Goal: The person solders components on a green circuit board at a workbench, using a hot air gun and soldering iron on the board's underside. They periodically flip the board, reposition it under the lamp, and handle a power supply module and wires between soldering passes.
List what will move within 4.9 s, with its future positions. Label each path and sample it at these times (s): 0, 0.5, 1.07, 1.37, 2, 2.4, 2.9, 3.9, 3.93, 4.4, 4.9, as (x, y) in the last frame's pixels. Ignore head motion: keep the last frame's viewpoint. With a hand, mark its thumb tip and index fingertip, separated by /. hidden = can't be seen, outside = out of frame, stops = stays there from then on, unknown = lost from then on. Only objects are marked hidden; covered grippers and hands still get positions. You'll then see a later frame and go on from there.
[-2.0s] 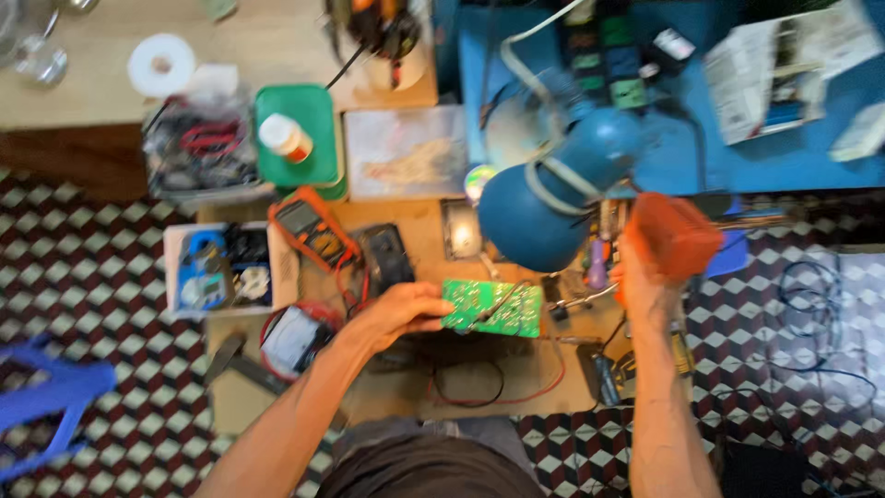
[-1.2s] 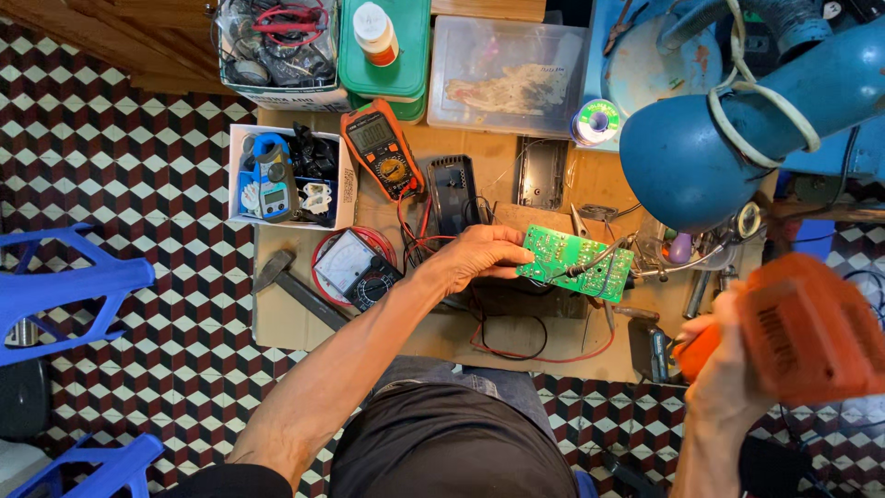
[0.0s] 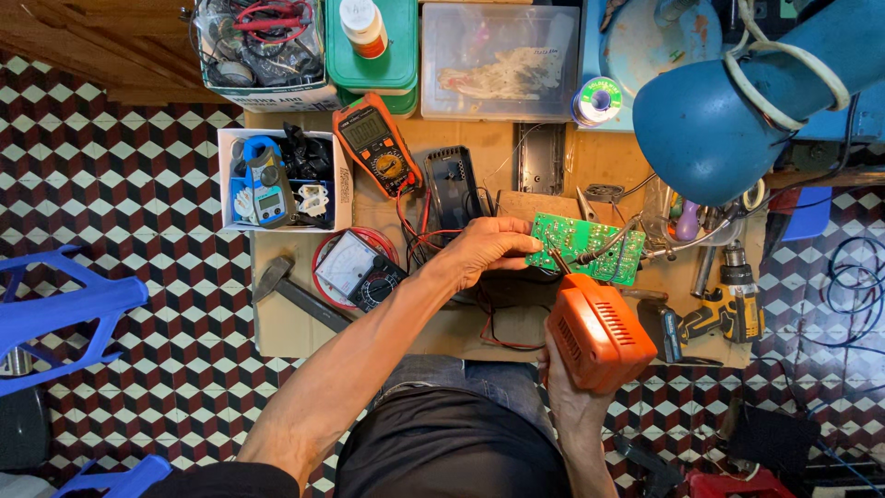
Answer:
right hand: (547, 330)/(581, 303) (546, 326)/(581, 301) (546, 327)/(588, 299) (547, 325)/(579, 303) (550, 333)/(566, 315) (548, 332)/(561, 320) (548, 332)/(579, 311) (551, 335)/(563, 324) stops

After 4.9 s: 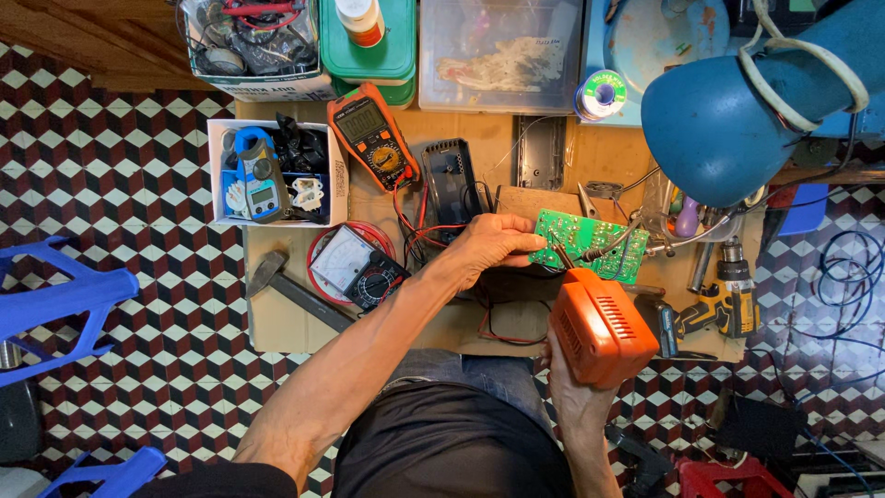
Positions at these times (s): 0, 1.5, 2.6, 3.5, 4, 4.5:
orange soldering gun: (602, 328) (608, 327) (614, 320) stops

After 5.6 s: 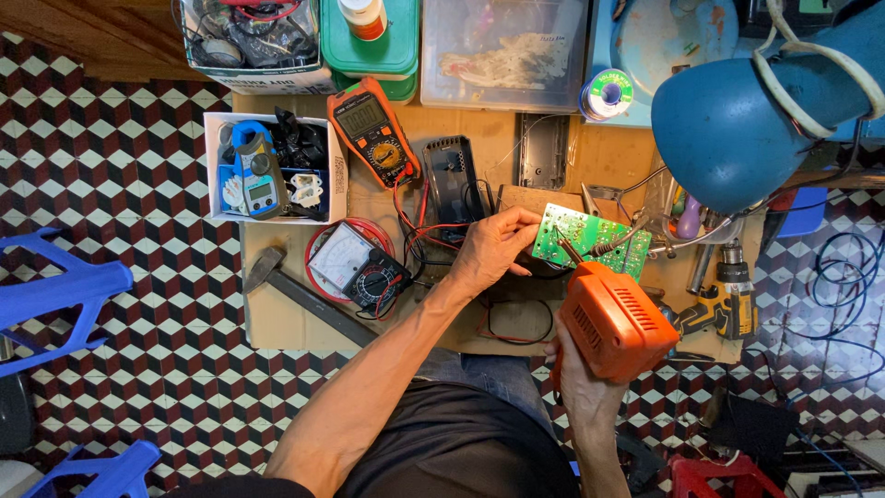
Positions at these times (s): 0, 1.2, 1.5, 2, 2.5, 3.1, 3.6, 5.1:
orange soldering gun: (615, 321) (609, 330) (609, 330) (610, 330) (609, 330) (606, 332) (605, 332) (598, 331)
right hand: (560, 322)/(566, 315) (553, 328)/(593, 299) (554, 325)/(579, 310) (556, 328)/(559, 329) (556, 328)/(559, 327) (555, 331)/(567, 326) (556, 331)/(572, 318) (554, 326)/(574, 299)

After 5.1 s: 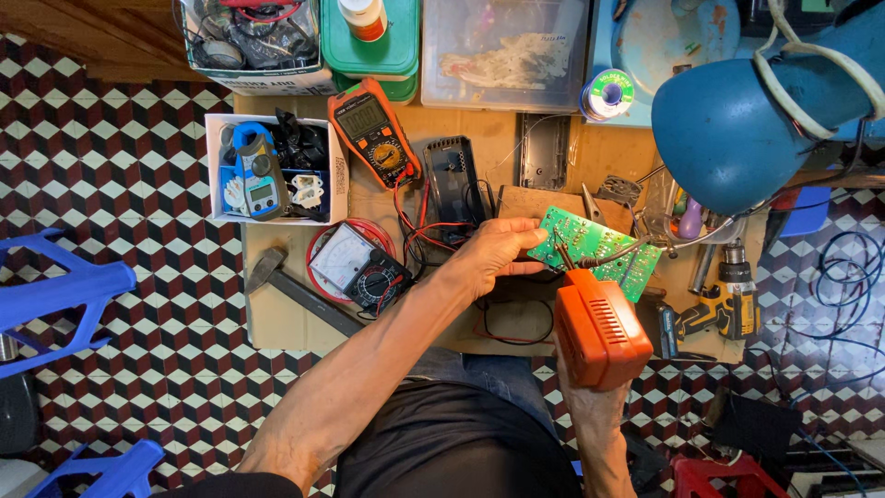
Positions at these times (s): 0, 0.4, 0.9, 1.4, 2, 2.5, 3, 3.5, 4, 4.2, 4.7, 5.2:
orange soldering gun: (602, 331) (620, 339) (614, 336) (614, 335) (613, 335) (623, 344) (684, 424) (695, 452) (668, 370) (679, 356) (661, 333) (644, 315)
right hand: (557, 326)/(577, 299) (566, 332)/(591, 311) (563, 339)/(613, 310) (564, 337)/(606, 306) (563, 342)/(608, 309) (572, 342)/(608, 312) (660, 378)/(695, 373) (672, 398)/(693, 391) (603, 354)/(605, 345) (606, 338)/(616, 325) (597, 327)/(634, 300) (582, 318)/(588, 313)

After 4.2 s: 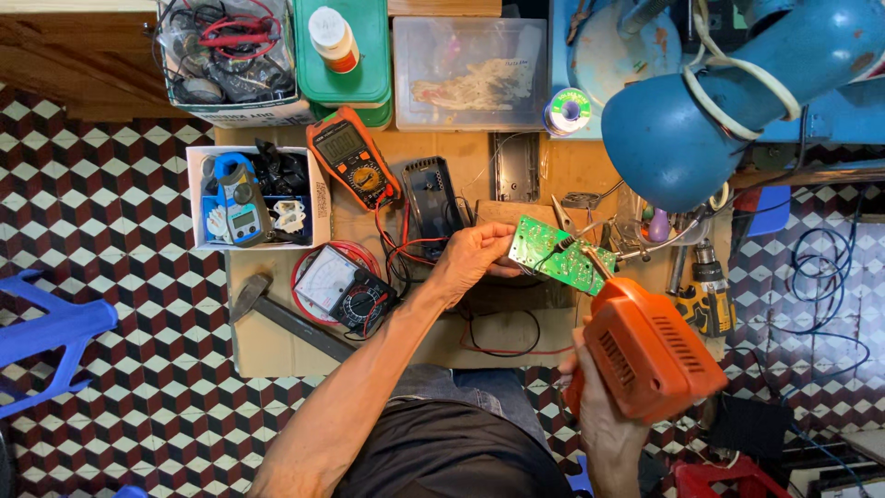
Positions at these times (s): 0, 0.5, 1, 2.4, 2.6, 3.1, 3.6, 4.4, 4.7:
orange soldering gun: (647, 350) (630, 329) (613, 313) (607, 321) (608, 323) (607, 322) (607, 319) (710, 483) outside
right hand: (579, 337)/(589, 325) (570, 328)/(603, 300) (556, 320)/(562, 316) (548, 325)/(553, 321) (549, 326)/(555, 321) (549, 327)/(556, 321) (549, 327)/(557, 320) (690, 427)/(707, 419) (665, 464)/(682, 457)

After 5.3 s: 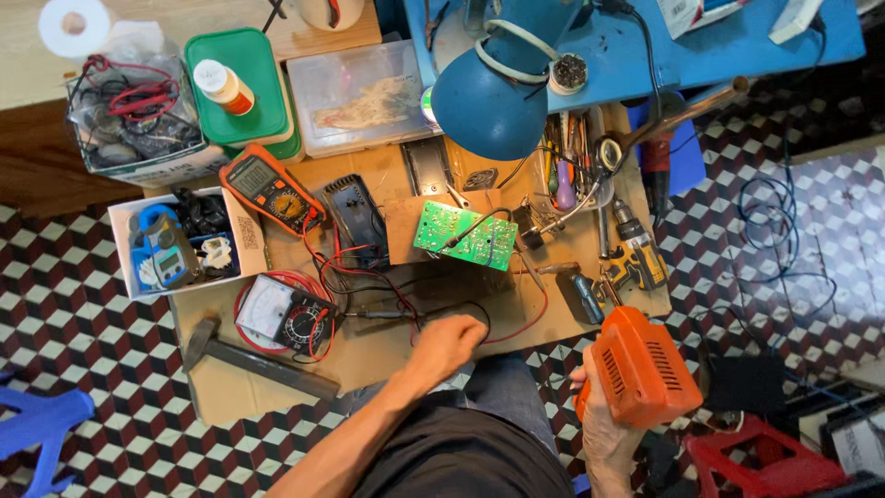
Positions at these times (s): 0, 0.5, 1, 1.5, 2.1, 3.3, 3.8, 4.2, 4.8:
orange soldering gun: (642, 369) (734, 313) (729, 284) (637, 106) (612, 129) (655, 231) (501, 258) (520, 275) (543, 291)
looped metal tweezers: hidden hidden (544, 307) (370, 238) (365, 167) (368, 179) (353, 196) (377, 193) (373, 193)
left hand: (481, 331)/(479, 329) (546, 277)/(534, 279) (529, 330)/(523, 328) (412, 261)/(406, 254) (387, 179)/(396, 181) (401, 192)/(401, 189) (385, 209)/(390, 206) (399, 207)/(395, 209) (403, 208)/(400, 210)
right hand: (586, 360)/(607, 345) (678, 313)/(679, 303) (689, 283)/(695, 266) (598, 120)/(607, 112) (586, 137)/(604, 119) (595, 230)/(597, 220) (449, 265)/(454, 264) (480, 271)/(493, 255) (515, 273)/(516, 263)

